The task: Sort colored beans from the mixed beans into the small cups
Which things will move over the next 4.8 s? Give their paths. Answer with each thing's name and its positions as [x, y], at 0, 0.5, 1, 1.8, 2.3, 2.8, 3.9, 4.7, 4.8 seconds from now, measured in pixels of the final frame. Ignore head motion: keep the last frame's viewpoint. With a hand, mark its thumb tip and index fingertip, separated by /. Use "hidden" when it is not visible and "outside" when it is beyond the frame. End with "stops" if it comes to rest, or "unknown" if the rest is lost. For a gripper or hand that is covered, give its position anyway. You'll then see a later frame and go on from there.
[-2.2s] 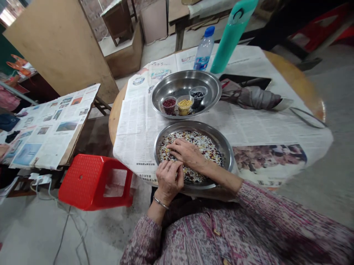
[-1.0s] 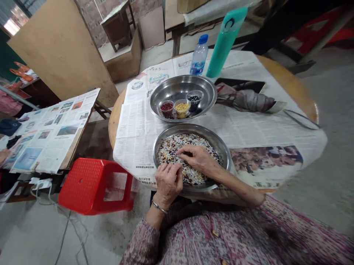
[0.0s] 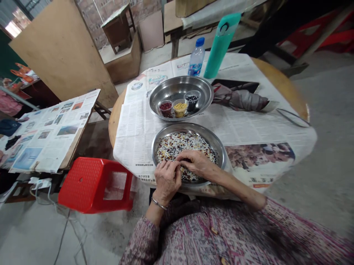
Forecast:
left hand: [178, 167]/[181, 166] [178, 165]/[181, 165] [175, 165]/[178, 161] [174, 165]/[178, 162] [176, 165]/[180, 164] [195, 176]/[198, 171] [193, 157]/[195, 156] [181, 142]/[184, 139] [174, 143]/[176, 141]
right hand: [180, 161]/[176, 164] [183, 152]/[177, 152] [181, 163]/[176, 162] [193, 161]/[191, 165] [195, 151]/[189, 150] [208, 155]/[200, 152] [209, 155]/[201, 154] [210, 154]/[203, 150] [210, 153]/[204, 150]

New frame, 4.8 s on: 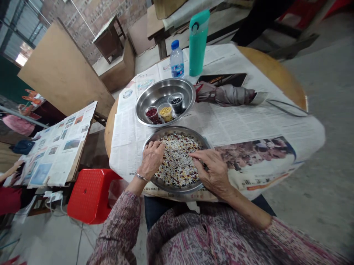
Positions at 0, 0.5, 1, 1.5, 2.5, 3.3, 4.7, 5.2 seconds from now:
left hand: [163, 150]/[166, 147] [172, 171]/[173, 166] [163, 162]/[167, 160] [168, 159]/[174, 157] [171, 164]/[176, 162] stops

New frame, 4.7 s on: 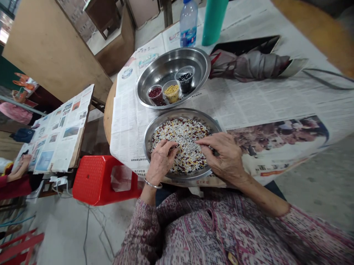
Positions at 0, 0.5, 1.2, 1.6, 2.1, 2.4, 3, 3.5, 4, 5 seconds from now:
left hand: [177, 149]/[179, 146] [178, 149]/[179, 146] [178, 149]/[180, 146] [178, 149]/[180, 146] [178, 149]/[180, 146] [176, 149]/[179, 145] [170, 146]/[178, 145] [167, 144]/[173, 142] [172, 157]/[177, 152] [185, 158]/[183, 153]
right hand: [203, 145]/[196, 145] [202, 145]/[195, 145] [203, 145]/[195, 146] [204, 145]/[196, 146] [203, 145]/[195, 146] [199, 147]/[194, 148] [187, 156]/[183, 158] [184, 142]/[181, 142] [191, 149]/[181, 151] [200, 144]/[187, 139]

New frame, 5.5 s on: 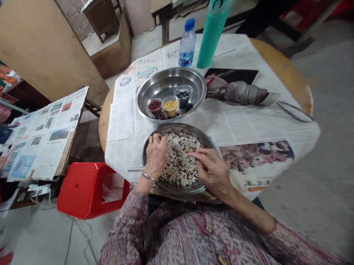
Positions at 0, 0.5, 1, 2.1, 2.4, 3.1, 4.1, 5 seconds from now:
left hand: [166, 144]/[168, 138] [165, 168]/[171, 166] [167, 166]/[169, 166] [168, 167]/[170, 167] [168, 166]/[169, 166] [152, 166]/[156, 160] stops
right hand: [198, 160]/[187, 155] [191, 161]/[183, 158] [179, 151]/[172, 152] [154, 108]/[153, 108] [150, 106]/[150, 107] [160, 171]/[160, 170] [183, 166]/[179, 169] [164, 176]/[161, 175]

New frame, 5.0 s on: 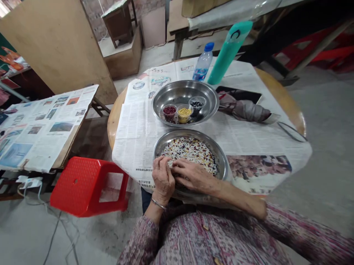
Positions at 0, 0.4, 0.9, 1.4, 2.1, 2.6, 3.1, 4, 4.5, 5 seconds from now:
left hand: [166, 165]/[171, 160] [168, 164]/[173, 161] [168, 165]/[173, 162] [167, 165]/[174, 162] [168, 165]/[175, 162] [169, 166]/[176, 163] [168, 166]/[175, 164] [169, 168]/[176, 166] stops
right hand: [174, 177]/[170, 175] [191, 151]/[187, 150] [175, 177]/[169, 175] [183, 155]/[179, 153] [178, 167]/[170, 167] [174, 163]/[168, 160] [187, 166]/[181, 165] [181, 168]/[177, 166] [179, 167]/[176, 167] [179, 165]/[175, 167]

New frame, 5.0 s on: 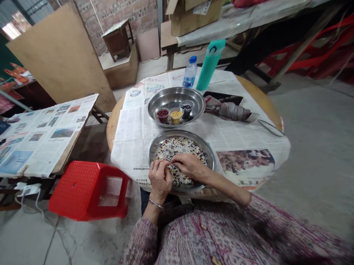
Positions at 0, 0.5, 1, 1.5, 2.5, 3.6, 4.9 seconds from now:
left hand: [165, 166]/[171, 164] [165, 166]/[171, 164] [172, 177]/[175, 168] [172, 154]/[177, 152] [193, 165]/[190, 146] [176, 164]/[177, 157] [176, 164]/[177, 160]
right hand: [174, 163]/[170, 165] [183, 166]/[177, 167] [188, 171]/[183, 169] [188, 156]/[183, 155] [196, 153]/[187, 149] [191, 155]/[185, 154] [175, 120]/[171, 120]

